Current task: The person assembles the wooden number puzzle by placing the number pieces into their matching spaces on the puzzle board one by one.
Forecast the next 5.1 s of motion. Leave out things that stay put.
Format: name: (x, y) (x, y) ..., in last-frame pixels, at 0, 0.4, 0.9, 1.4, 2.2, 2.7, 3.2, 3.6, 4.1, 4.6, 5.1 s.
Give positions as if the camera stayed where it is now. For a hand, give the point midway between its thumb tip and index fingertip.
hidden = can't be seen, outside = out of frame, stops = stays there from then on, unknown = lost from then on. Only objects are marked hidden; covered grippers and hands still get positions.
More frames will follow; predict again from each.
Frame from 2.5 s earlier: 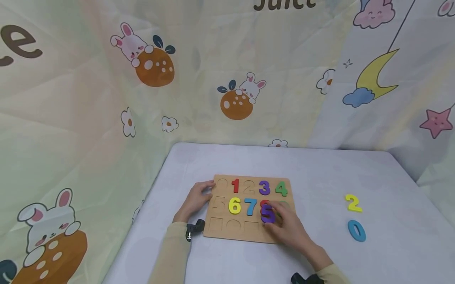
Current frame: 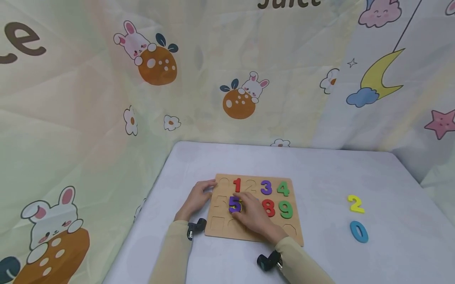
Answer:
purple number 5 piece: (235, 204) (228, 203) (222, 203) stops
right hand: (233, 205) (227, 202) (220, 203) (219, 203) (227, 199) (246, 194) (271, 193) (291, 197) (322, 204) (347, 213) (369, 222)

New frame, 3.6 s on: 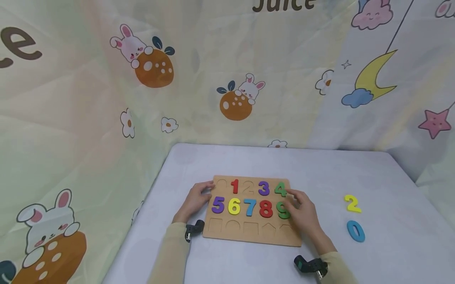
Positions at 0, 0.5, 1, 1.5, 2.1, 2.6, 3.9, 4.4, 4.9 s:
blue number 0 piece: (356, 231) (356, 231) (356, 231) (356, 231) (353, 229) (355, 228) (343, 224) (332, 214) (320, 205)
right hand: (288, 197) (318, 204) (344, 212) (365, 221) (352, 227) (357, 224) (345, 220) (334, 212) (322, 204)

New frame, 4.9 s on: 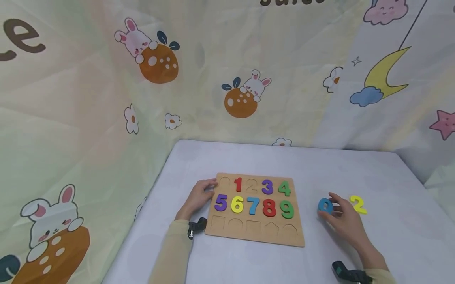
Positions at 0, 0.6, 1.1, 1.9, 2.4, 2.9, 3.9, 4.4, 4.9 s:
blue number 0 piece: (326, 207) (294, 198) (276, 196) (254, 191) (245, 187) (238, 187) (229, 185) (227, 184) (225, 184)
right hand: (326, 204) (295, 196) (274, 195) (253, 190) (242, 187) (236, 186) (227, 184) (225, 183) (224, 183)

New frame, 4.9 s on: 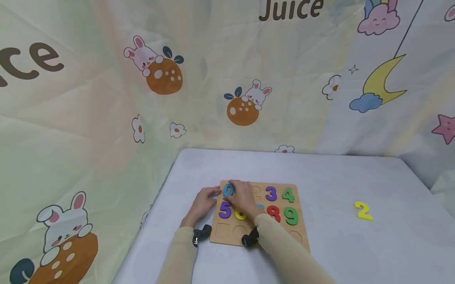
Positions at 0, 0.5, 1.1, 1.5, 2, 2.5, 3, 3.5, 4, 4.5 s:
right hand: (227, 190) (238, 184) (273, 179) (295, 182) (310, 190) (328, 194) (332, 197) (338, 199) (368, 200) (370, 204)

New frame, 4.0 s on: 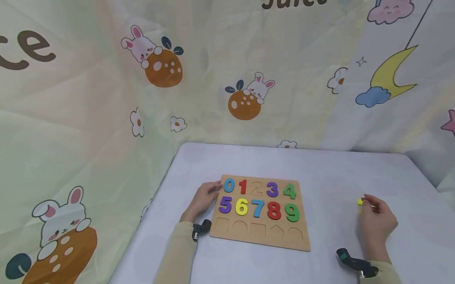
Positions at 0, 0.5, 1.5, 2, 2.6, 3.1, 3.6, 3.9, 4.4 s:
yellow number 2 piece: (361, 202) (366, 205) (353, 204) (341, 197) (317, 191) (306, 189) (295, 188) (287, 187) (271, 187)
right hand: (372, 198) (374, 203) (361, 203) (348, 197) (322, 191) (312, 189) (299, 187) (290, 186) (273, 187)

